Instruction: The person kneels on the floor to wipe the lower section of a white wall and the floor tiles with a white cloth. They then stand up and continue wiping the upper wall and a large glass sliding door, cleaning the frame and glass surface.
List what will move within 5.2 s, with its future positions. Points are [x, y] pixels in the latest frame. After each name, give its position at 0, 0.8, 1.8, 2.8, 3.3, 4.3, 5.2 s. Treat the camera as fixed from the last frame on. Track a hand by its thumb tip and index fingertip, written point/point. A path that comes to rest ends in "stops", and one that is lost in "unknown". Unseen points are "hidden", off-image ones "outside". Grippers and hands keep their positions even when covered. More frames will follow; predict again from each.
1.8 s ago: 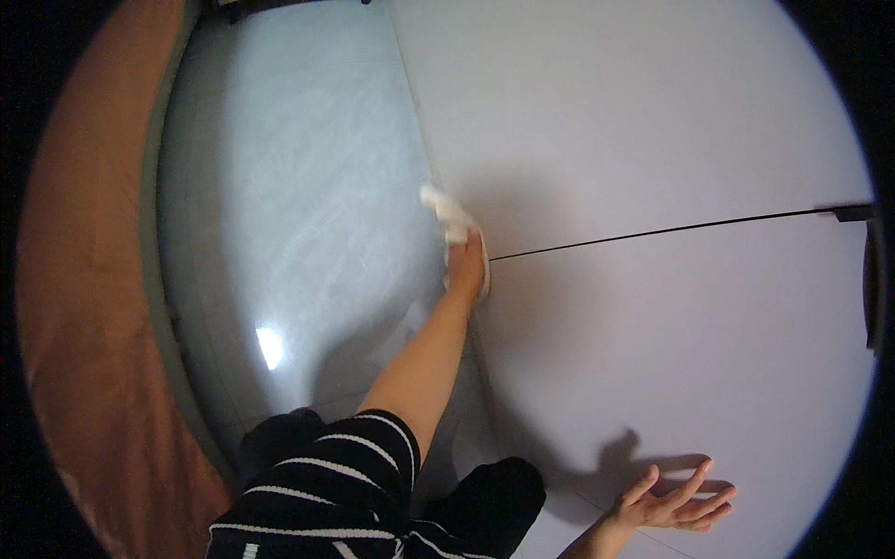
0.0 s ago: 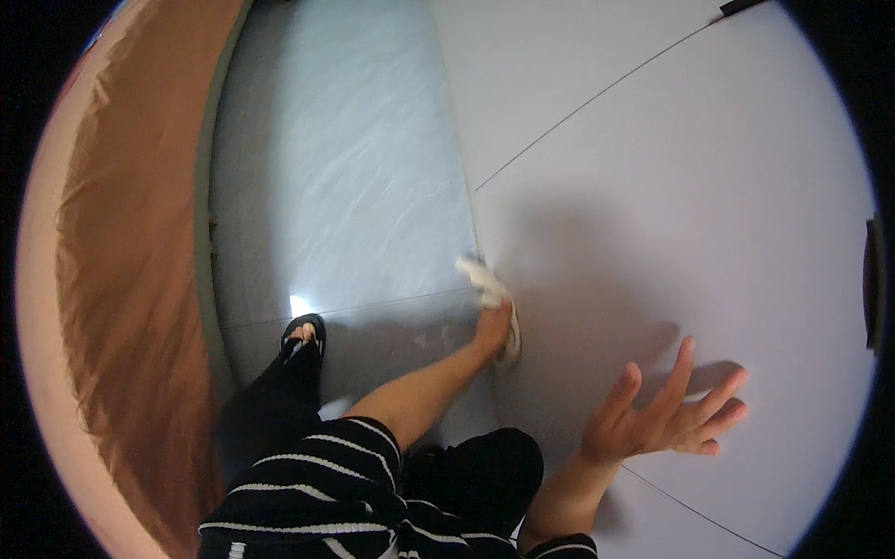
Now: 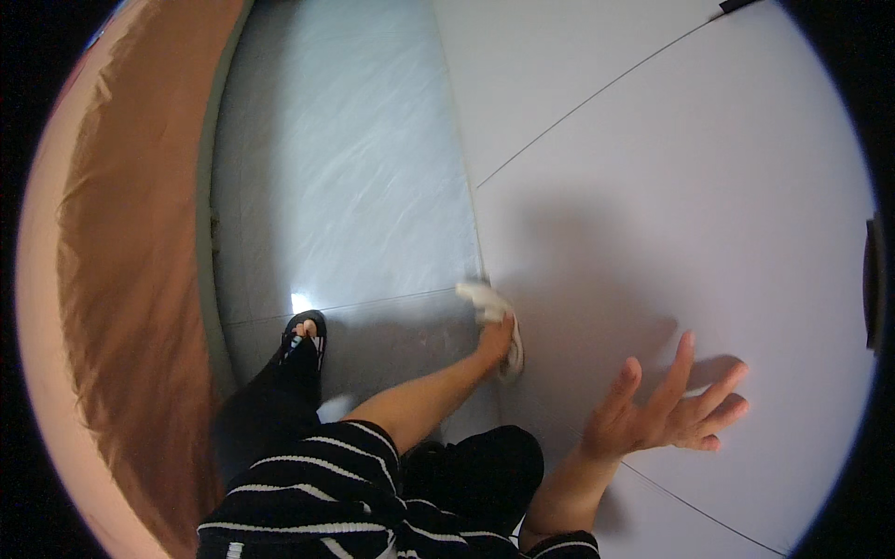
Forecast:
white cloth: [494, 306] [509, 228] [511, 277] [470, 324] [566, 244] [508, 175] [516, 241]
left hand: [508, 307]/[504, 308] [545, 253]/[533, 244] [553, 298]/[530, 264] [472, 300]/[477, 309] [585, 277]/[550, 219] [527, 224]/[511, 205] [553, 267]/[534, 240]
right hand: [629, 363]/[686, 337] [611, 370]/[667, 328] [598, 367]/[648, 325] [606, 377]/[658, 322] [623, 350]/[664, 303] [572, 336]/[609, 321] [563, 343]/[609, 331]

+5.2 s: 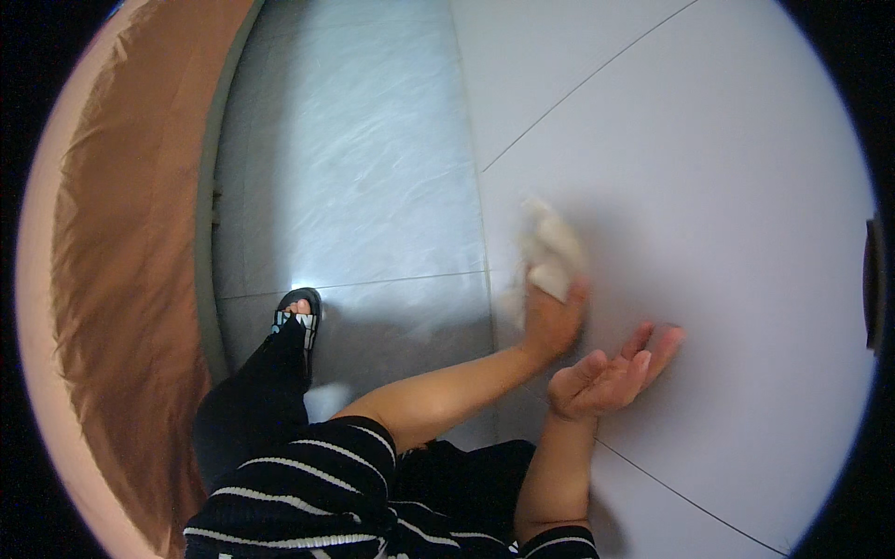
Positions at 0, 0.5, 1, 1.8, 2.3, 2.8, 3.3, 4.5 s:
white cloth: [551, 254] [519, 206] [460, 196] [473, 209] [473, 153] [462, 162] [475, 134] [472, 146]
left hand: [586, 283]/[568, 255] [561, 221]/[552, 195] [486, 239]/[483, 204] [485, 231]/[487, 218] [481, 167]/[479, 167] [471, 171]/[464, 174] [488, 161]/[475, 158] [497, 150]/[484, 158]
right hand: [599, 358]/[646, 348] [549, 373]/[597, 349] [457, 309]/[512, 287] [460, 168]/[496, 143] [490, 153]/[522, 132] [451, 168]/[486, 142] [448, 179]/[486, 152] [480, 167]/[527, 138]

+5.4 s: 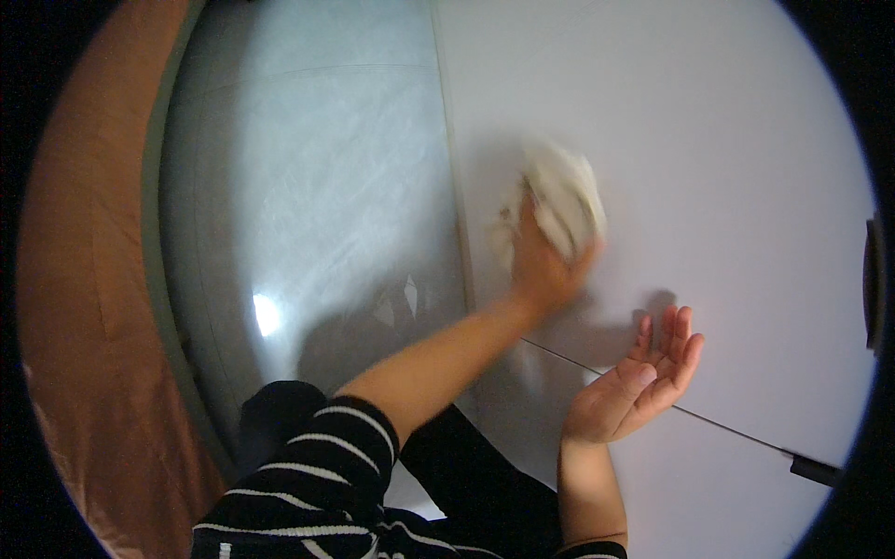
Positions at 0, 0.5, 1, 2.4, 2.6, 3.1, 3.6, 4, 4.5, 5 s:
white cloth: [557, 200] [471, 259] [480, 316] [191, 168] [162, 222] [131, 144] [463, 38] [480, 196] [466, 53] [449, 21]
left hand: [588, 245]/[540, 198] [487, 249]/[473, 251] [494, 295]/[472, 291] [222, 97]/[248, 114] [137, 178]/[180, 162] [91, 115]/[142, 99] [458, 7]/[475, 23] [485, 164]/[487, 178] [472, 56]/[474, 70] [457, 26]/[454, 43]
right hand: [652, 371]/[692, 328] [602, 337]/[632, 292] [606, 296]/[628, 244] [520, 106]/[553, 79] [531, 117]/[564, 91] [507, 55]/[544, 28] [572, 42]/[595, 23] [566, 60]/[578, 44] [556, 64]/[572, 54] [523, 44]/[542, 31]

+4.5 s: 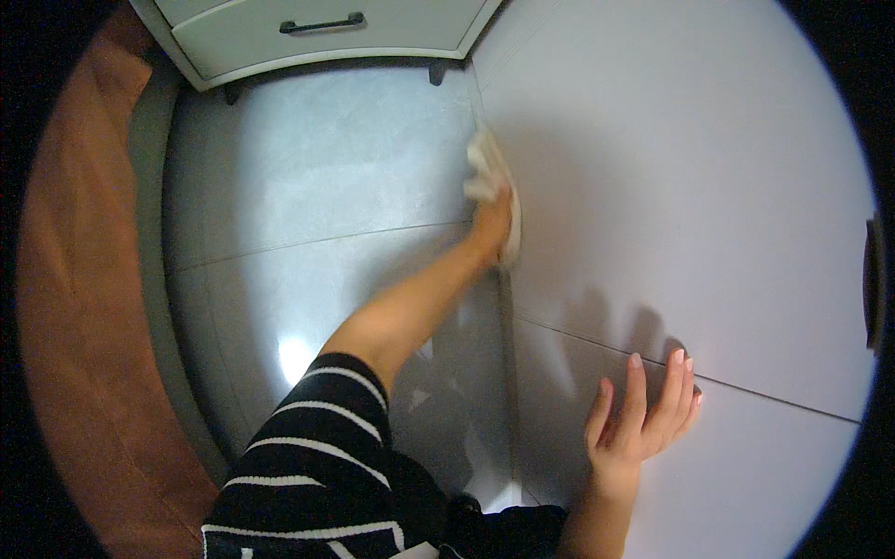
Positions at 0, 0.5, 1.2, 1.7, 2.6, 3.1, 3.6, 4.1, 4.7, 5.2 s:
white cloth: [494, 182] [471, 145] [493, 132] [604, 56] [462, 104] [464, 108] [507, 236] [609, 210] [600, 177] [574, 140]
left hand: [503, 194]/[504, 199] [484, 161]/[480, 172] [551, 187]/[531, 149] [610, 105]/[597, 44] [477, 118]/[476, 126] [466, 112]/[476, 118] [514, 239]/[508, 209] [662, 257]/[632, 154] [652, 191]/[621, 147] [622, 173]/[595, 148]
right hand: [612, 382]/[636, 357] [579, 404]/[609, 378] [592, 385]/[623, 356] [605, 402]/[632, 379] [600, 387]/[624, 365] [598, 393]/[622, 369] [602, 391]/[623, 368] [592, 397]/[620, 379] [582, 405]/[613, 372] [563, 413]/[617, 385]

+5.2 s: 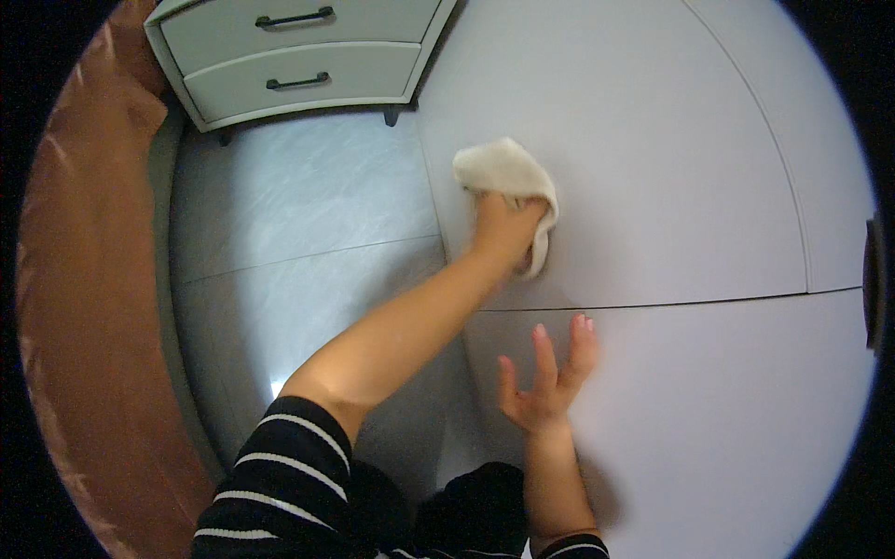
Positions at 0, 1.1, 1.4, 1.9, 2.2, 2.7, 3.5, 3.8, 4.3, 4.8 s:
white cloth: [510, 182] [509, 192] [508, 191] [516, 211] [514, 207] [504, 206] [508, 158] [504, 192] stops
left hand: [542, 200]/[527, 186] [541, 201]/[522, 198] [545, 199]/[518, 200] [544, 217]/[528, 212] [545, 209]/[518, 201] [534, 202]/[508, 193] [521, 171]/[507, 152] [526, 191]/[512, 172] [527, 191]/[513, 169] [535, 196]/[521, 169]
right hand: [507, 359]/[538, 329] [531, 369]/[558, 333] [530, 370]/[558, 334] [524, 382]/[550, 343] [520, 397]/[548, 356] [514, 384]/[544, 342] [504, 378]/[531, 335] [500, 374]/[525, 334] [505, 372]/[532, 333] [513, 372]/[541, 333]

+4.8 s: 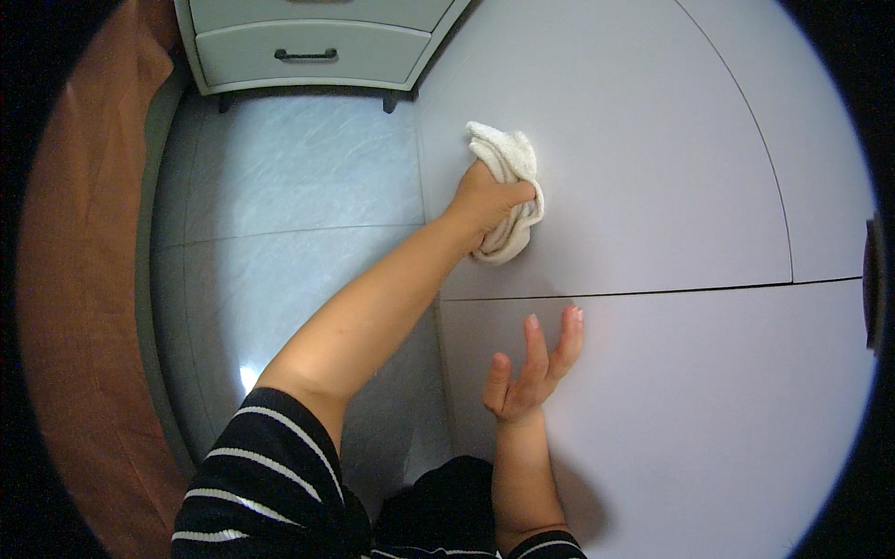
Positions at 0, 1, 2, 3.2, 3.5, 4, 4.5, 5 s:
white cloth: [509, 182] [613, 140] [446, 232] [467, 245] [463, 294] [465, 381] [459, 415] [744, 303]
left hand: [536, 190]/[523, 164] [600, 163]/[599, 115] [477, 219]/[473, 199] [478, 259]/[463, 237] [496, 268]/[485, 242] [517, 338]/[509, 310] [491, 386]/[479, 370] [763, 382]/[759, 315]
right hand: [503, 355]/[534, 318] [498, 345]/[533, 304] [483, 354]/[516, 325] [509, 356]/[540, 330] [509, 359]/[540, 329] [501, 367]/[536, 319] [516, 445]/[541, 390] [757, 554]/[805, 473]

